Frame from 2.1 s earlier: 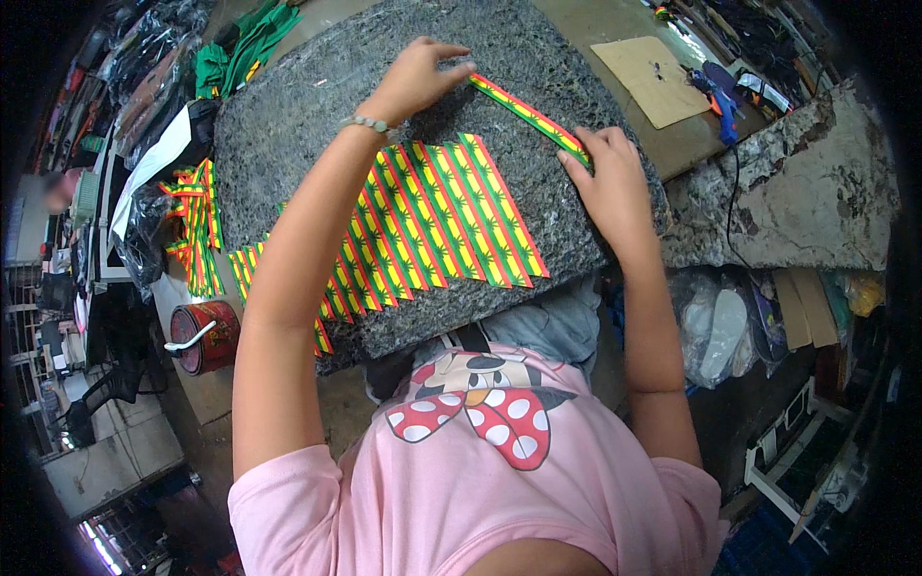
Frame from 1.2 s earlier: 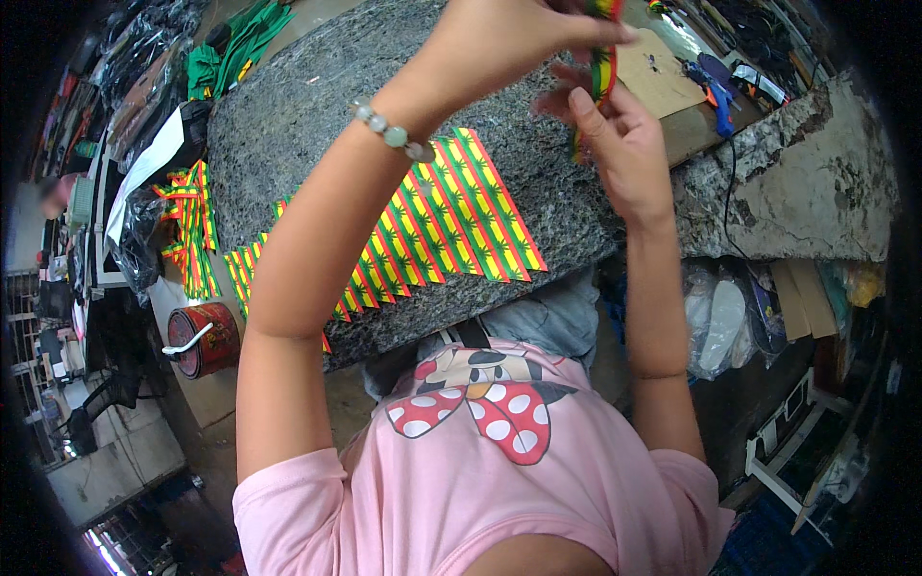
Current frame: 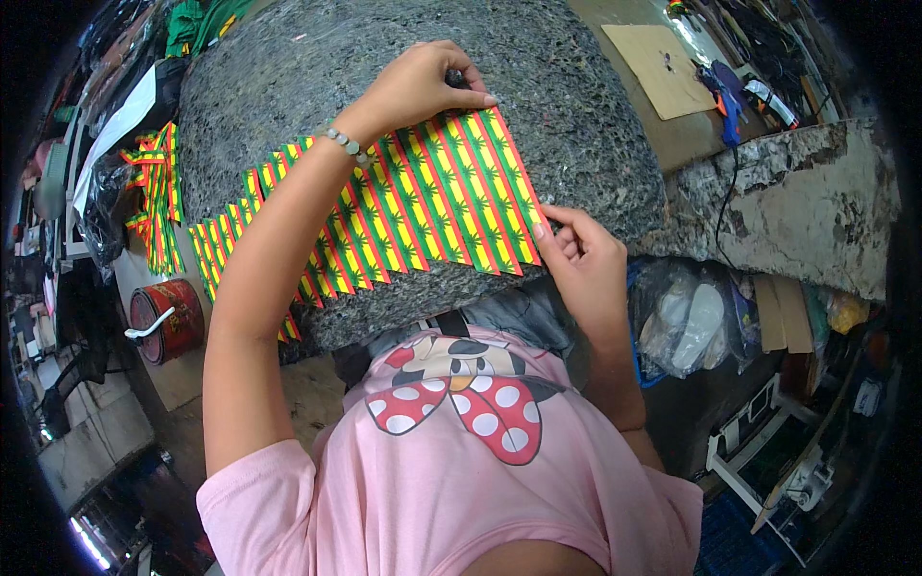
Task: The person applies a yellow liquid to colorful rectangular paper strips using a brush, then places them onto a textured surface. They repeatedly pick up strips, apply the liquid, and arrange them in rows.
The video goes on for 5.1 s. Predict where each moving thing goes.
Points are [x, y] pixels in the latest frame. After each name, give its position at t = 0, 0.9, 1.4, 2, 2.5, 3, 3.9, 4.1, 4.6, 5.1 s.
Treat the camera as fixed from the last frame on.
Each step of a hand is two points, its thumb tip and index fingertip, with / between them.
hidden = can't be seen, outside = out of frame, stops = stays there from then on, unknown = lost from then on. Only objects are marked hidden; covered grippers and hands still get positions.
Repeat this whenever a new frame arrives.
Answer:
red, yellow and green patterned strip: [519, 181] [507, 149] [505, 166] stops
white toothbrush with dark bristles: [151, 327] [151, 327] [151, 327] [151, 327] [106, 301] [143, 304] [672, 60] [674, 82] [596, 36] outside
red glue can: [170, 321] [170, 321] [170, 321] [170, 321] [170, 321] [170, 321] [163, 330] [99, 276] [309, 60] [303, 57]
round dark red can lid: [148, 324] [148, 324] [148, 324] [148, 324] [148, 324] [148, 324] [143, 330] [74, 286] [318, 20] [210, 54]
left hand: [485, 101]/[467, 88] [529, 251]/[555, 198] [547, 262]/[575, 202] [562, 250]/[580, 195] [512, 403]/[522, 369] outside [158, 335]/[119, 299] [109, 283]/[61, 229] [347, 35]/outside [158, 58]/[191, 30]
right hand: [539, 228]/[542, 209] [548, 234]/[554, 221] [212, 247]/[213, 223] [156, 275]/[188, 244] [133, 308]/[167, 299] [163, 338]/[189, 370] [662, 94]/[634, 68] [675, 115]/[648, 89] [608, 87]/[584, 66] [395, 11]/outside

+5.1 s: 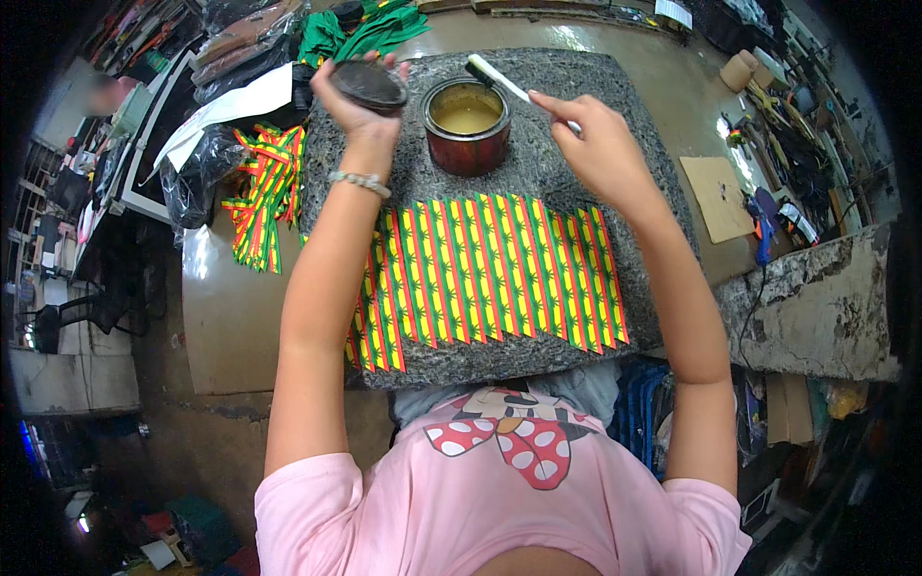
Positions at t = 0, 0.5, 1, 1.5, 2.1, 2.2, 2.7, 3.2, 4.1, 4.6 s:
white toothbrush with dark bristles: [516, 91] [490, 91] [619, 162] [602, 260] [589, 243] [591, 200] [609, 267] [595, 279] [476, 88] [624, 168]
round dark red can lid: [369, 86] [360, 147] stops
left hand: [327, 66]/[358, 55] [428, 186]/[438, 157] [595, 400]/[639, 343] [597, 358]/[627, 330] stops
right hand: [554, 123]/[535, 97] [525, 95]/[518, 91] [640, 182]/[598, 182] [628, 267]/[621, 250] [618, 252]/[610, 235] [624, 222]/[614, 203] [639, 272]/[632, 263] [625, 275]/[617, 264] [513, 93]/[514, 88] [633, 193]/[603, 179]

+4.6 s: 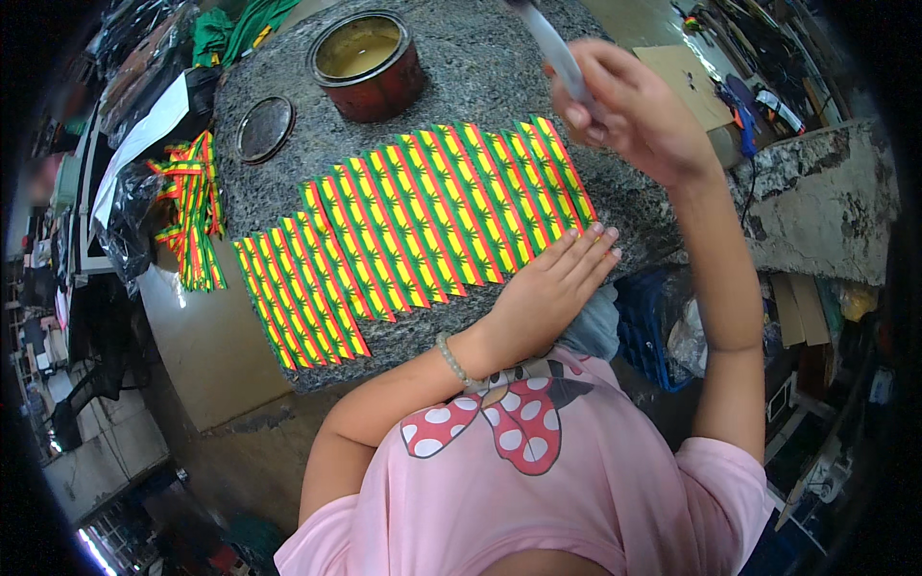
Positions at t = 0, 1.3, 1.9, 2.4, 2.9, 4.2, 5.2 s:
white toothbrush with dark bristles: [558, 55] [568, 117] [536, 131] [535, 81] [578, 89] [387, 102] [586, 244]
right hand: [581, 87]/[538, 79] [602, 123]/[598, 113] [584, 145]/[577, 133] [580, 107]/[577, 95] [610, 102]/[603, 93] [421, 69]/[420, 92] [617, 243]/[614, 231]

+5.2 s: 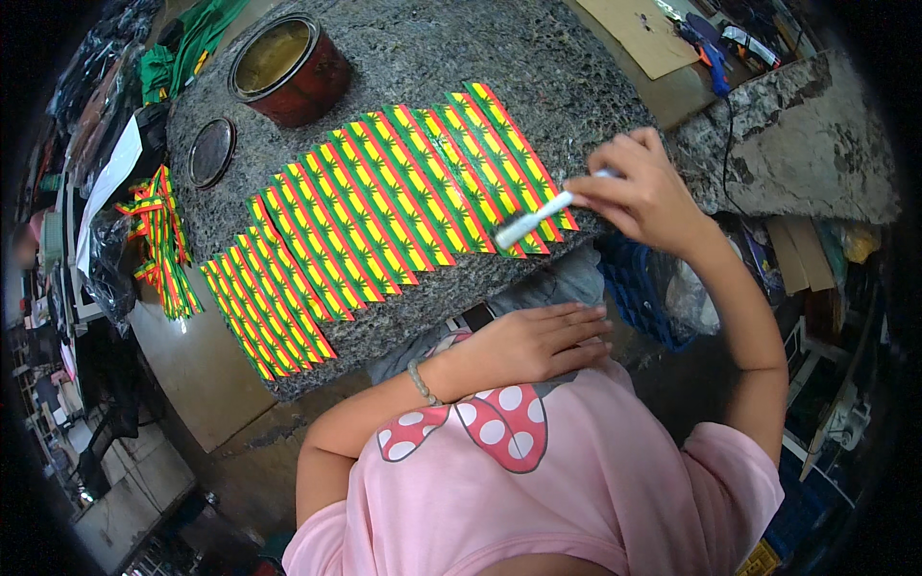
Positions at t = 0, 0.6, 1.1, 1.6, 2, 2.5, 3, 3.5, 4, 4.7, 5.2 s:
white toothbrush with dark bristles: [547, 210] [525, 127] [587, 202] [612, 198] [564, 148] [559, 197] [587, 247] [558, 264] [465, 124] [591, 256] [531, 105]
left hand: [569, 357]/[603, 340] [565, 358]/[576, 341] [527, 314]/[535, 296] [447, 259]/[457, 251] [439, 257]/[446, 250] [435, 263]/[438, 256] [400, 336]/[394, 328] [345, 435]/[355, 407] [317, 452]/[332, 416] [276, 421]/[288, 364] [262, 446]/[268, 397]
right hand: [582, 204]/[576, 191] [566, 129]/[559, 113] [623, 194]/[622, 186] [640, 197]/[637, 185] [598, 148]/[601, 138] [597, 191]/[589, 178] [620, 234]/[598, 233] [604, 256]/[580, 247] [519, 120]/[498, 108] [635, 242]/[618, 228] [568, 92]/[552, 84]

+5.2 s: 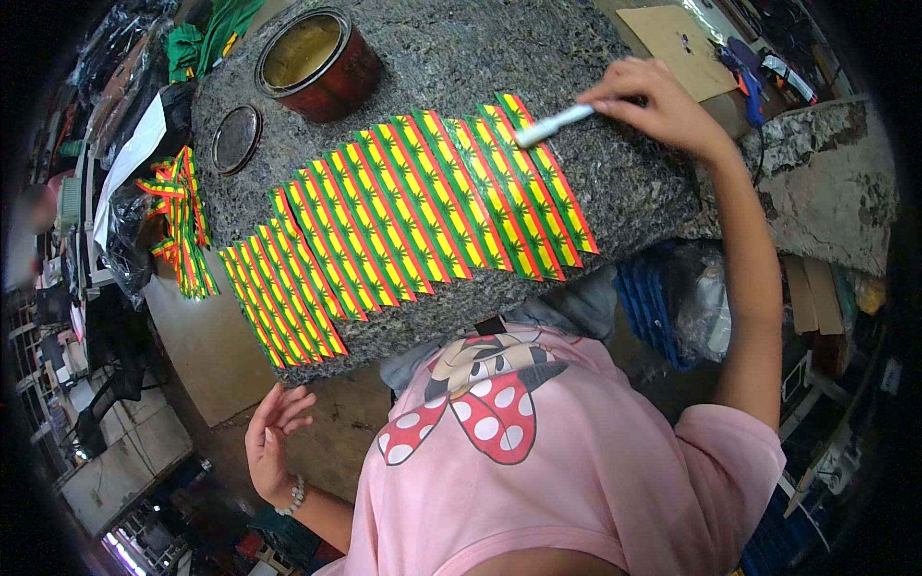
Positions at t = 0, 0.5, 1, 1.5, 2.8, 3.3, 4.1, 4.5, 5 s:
white toothbrush with dark bristles: [565, 120] [671, 68] [621, 216] [612, 204] [603, 208] [611, 214] [554, 37] outside outside
round dark red can lid: [236, 140] [236, 140] [236, 140] [236, 140] [236, 140] [236, 140] [245, 126] [294, 47] [305, 35]
left hand: [268, 431]/[277, 383] [282, 327]/[291, 293] [499, 92]/[493, 79] [497, 100]/[486, 85] [485, 100]/[476, 88] [482, 91]/[479, 76] [255, 133]/[208, 105] [330, 58]/[324, 2] [374, 18]/outside
right hand: [604, 110]/[588, 100] [631, 93]/[634, 107] [597, 257]/[597, 252] [577, 253]/[583, 257] [583, 256]/[592, 268] [585, 267]/[611, 282] [584, 97]/[556, 92] outside/[441, 10] outside/[398, 8]

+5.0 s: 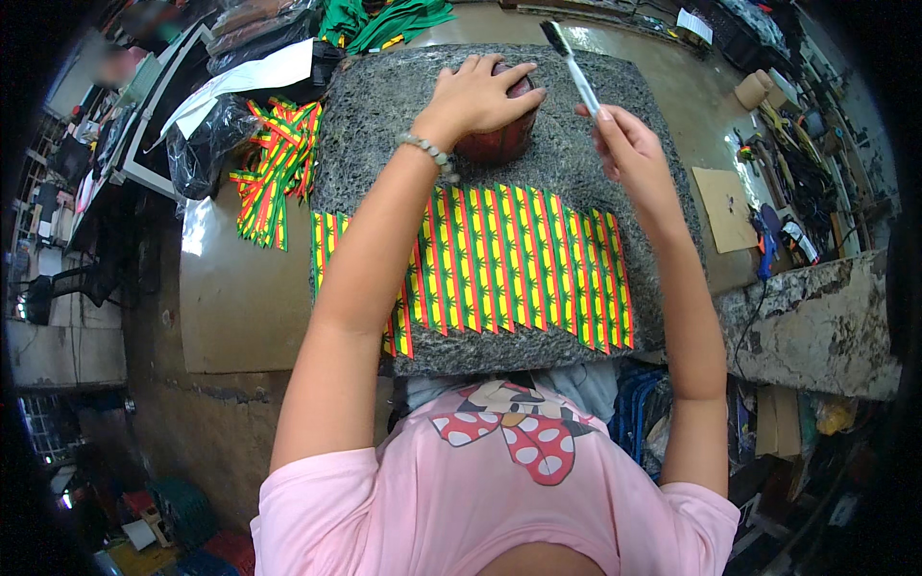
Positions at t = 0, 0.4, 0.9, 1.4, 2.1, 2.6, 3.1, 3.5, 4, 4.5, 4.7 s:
white toothbrush with dark bristles: [579, 79] [525, 66] [501, 106] stops
bunch of colorful patterned strips: hidden hidden [268, 192] [277, 169] [281, 178] [256, 140] outside [701, 201] [708, 186] [696, 177] [696, 177]
left hand: [545, 104]/[530, 65] [404, 48]/[423, 45] [253, 231]/[253, 219] [285, 192]/[259, 172] [261, 183]/[254, 176] [221, 135]/[223, 132] outside [709, 192]/[703, 189] [691, 154]/[693, 145] [668, 231]/[659, 227] [676, 235]/[670, 230]
right hand: [598, 111]/[575, 111] [539, 89]/[535, 75] [515, 486]/[475, 413] [769, 343]/[762, 302] [692, 249]/[697, 240] [689, 248]/[698, 238] [687, 252]/[690, 241] [681, 260]/[684, 248] [714, 214]/[717, 209] [708, 203]/[711, 207] [714, 195]/[715, 202]

